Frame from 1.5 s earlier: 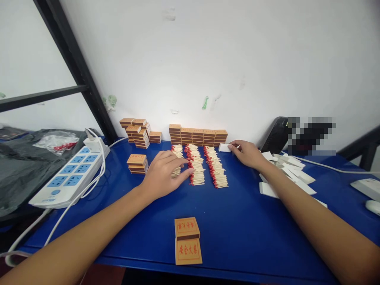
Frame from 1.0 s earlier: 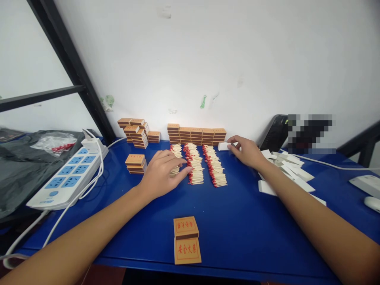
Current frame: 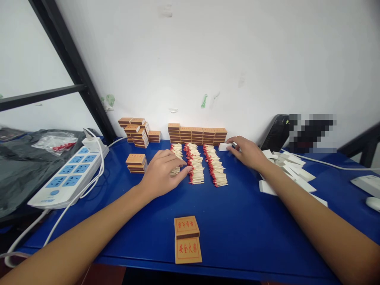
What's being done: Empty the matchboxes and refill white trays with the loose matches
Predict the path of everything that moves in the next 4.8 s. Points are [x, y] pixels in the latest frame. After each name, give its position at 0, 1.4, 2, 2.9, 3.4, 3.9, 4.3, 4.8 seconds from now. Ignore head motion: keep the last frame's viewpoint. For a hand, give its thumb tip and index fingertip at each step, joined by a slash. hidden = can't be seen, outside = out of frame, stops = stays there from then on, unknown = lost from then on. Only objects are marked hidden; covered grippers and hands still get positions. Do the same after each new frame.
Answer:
white matchbox tray: [224, 146] [224, 145] [224, 145] [223, 145] [223, 145] [224, 145] [226, 144] [242, 140]
right hand: [229, 147]/[226, 145] [228, 149]/[225, 141] [227, 149]/[227, 142] [228, 149]/[226, 143] [232, 149]/[228, 143] [230, 148]/[228, 144] [232, 148]/[232, 144] [244, 145]/[246, 147]

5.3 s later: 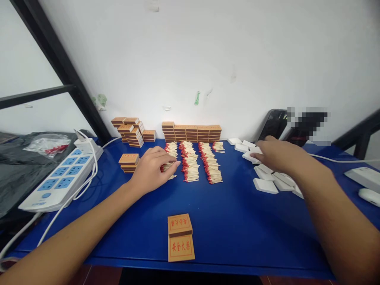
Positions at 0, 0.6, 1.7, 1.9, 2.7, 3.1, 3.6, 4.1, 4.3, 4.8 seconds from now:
orange matchbox sleeve: [179, 224] [179, 224] [191, 167] [188, 164] [191, 166] [190, 161] [197, 155] [180, 123] stops
white matchbox tray: hidden hidden hidden hidden [179, 167] [178, 163] [183, 160] [178, 156] [177, 154] [178, 158]
left hand: [178, 162]/[177, 164] [177, 161]/[176, 162] [186, 176]/[186, 162] [184, 172]/[183, 160] [189, 177]/[186, 155] [187, 171]/[184, 158] [184, 167]/[178, 155] [180, 163]/[174, 152] stops
right hand: [248, 152]/[255, 154] [221, 145]/[222, 147] [193, 175]/[196, 159] [191, 174]/[198, 163] [194, 169]/[199, 169] [197, 167]/[198, 165] [203, 156]/[207, 161] [184, 123]/[187, 126] [181, 125]/[184, 128] [185, 129]/[188, 132]

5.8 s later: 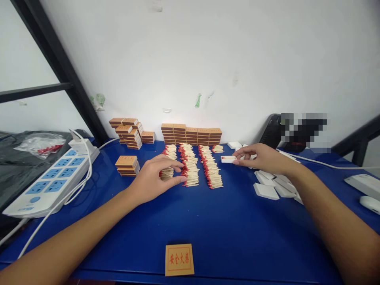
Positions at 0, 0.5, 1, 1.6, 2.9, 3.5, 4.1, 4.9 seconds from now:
white matchbox tray: [229, 159] [225, 160] [223, 154] [222, 152] [223, 150] [229, 164] [223, 158] [223, 160]
left hand: [186, 179]/[186, 167] [186, 178]/[185, 170] [185, 178]/[185, 171] [184, 177]/[184, 171] [183, 176]/[184, 173] stops
right hand: [232, 162]/[234, 160] [227, 165]/[225, 155] [227, 160]/[223, 157] [222, 154]/[226, 156] [223, 154]/[222, 148] [231, 168]/[232, 167] [222, 160]/[225, 159] [222, 163]/[224, 161]

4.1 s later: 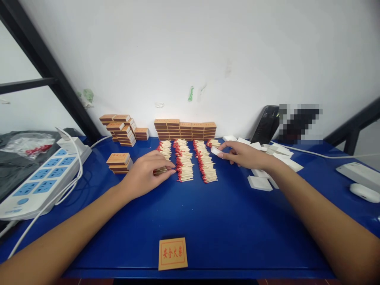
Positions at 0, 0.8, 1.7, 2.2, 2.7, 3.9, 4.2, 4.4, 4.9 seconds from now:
white matchbox tray: [217, 152] [217, 154] [245, 141] hidden hidden hidden hidden hidden hidden
orange matchbox sleeve: [173, 253] [173, 253] [173, 253] [176, 241] [188, 171] [186, 165] [185, 161] [184, 161] [197, 137]
white matchbox tray: hidden hidden hidden hidden hidden [171, 167] [172, 164] [172, 163] [170, 152]
left hand: [175, 171]/[176, 169] [175, 171]/[176, 170] [175, 171]/[176, 169] [175, 168]/[175, 165] [182, 182]/[183, 163] [181, 174]/[179, 162] [180, 172]/[176, 159] [180, 172]/[174, 157] [172, 160]/[167, 149]
right hand: [216, 154]/[219, 153] [215, 157]/[219, 155] [241, 135]/[246, 135] [173, 267]/[177, 233] [185, 186]/[186, 166] [191, 170]/[194, 171] [192, 171]/[194, 166] [191, 166]/[194, 172] [202, 139]/[206, 146]

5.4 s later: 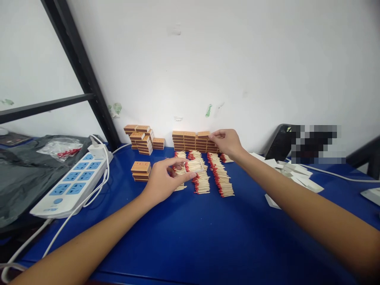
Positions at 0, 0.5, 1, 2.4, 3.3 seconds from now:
white matchbox tray: [194, 166] [196, 170] [208, 183] [231, 161] [234, 162]
left hand: [196, 174]/[189, 162] [199, 178]/[191, 165] [205, 199]/[204, 175] [199, 183]/[199, 174] [199, 182]/[199, 176]
right hand: [207, 136]/[210, 139] [209, 139]/[210, 139] [213, 189]/[208, 177] [235, 158]/[233, 155] [236, 166]/[231, 160]

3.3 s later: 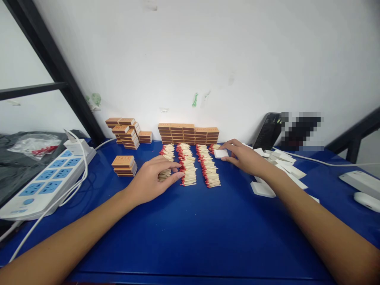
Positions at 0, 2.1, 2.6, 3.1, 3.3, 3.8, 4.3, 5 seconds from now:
white matchbox tray: [221, 153] [263, 150] hidden hidden hidden hidden hidden hidden
orange matchbox sleeve: [123, 161] [123, 160] [141, 167] [159, 167] [168, 166] [191, 172] [190, 172] [194, 169]
orange matchbox: [123, 169] [129, 167] [150, 175] [148, 190] [148, 190] hidden hidden hidden
left hand: [182, 174]/[183, 168] [138, 175]/[123, 166] [150, 180]/[144, 168] unknown
right hand: [223, 157]/[219, 151] [257, 146]/[262, 146] [247, 144]/[248, 145] [234, 145]/[233, 148] [204, 165]/[202, 159] [194, 175]/[203, 168] [195, 172]/[200, 175] [198, 170]/[204, 174]

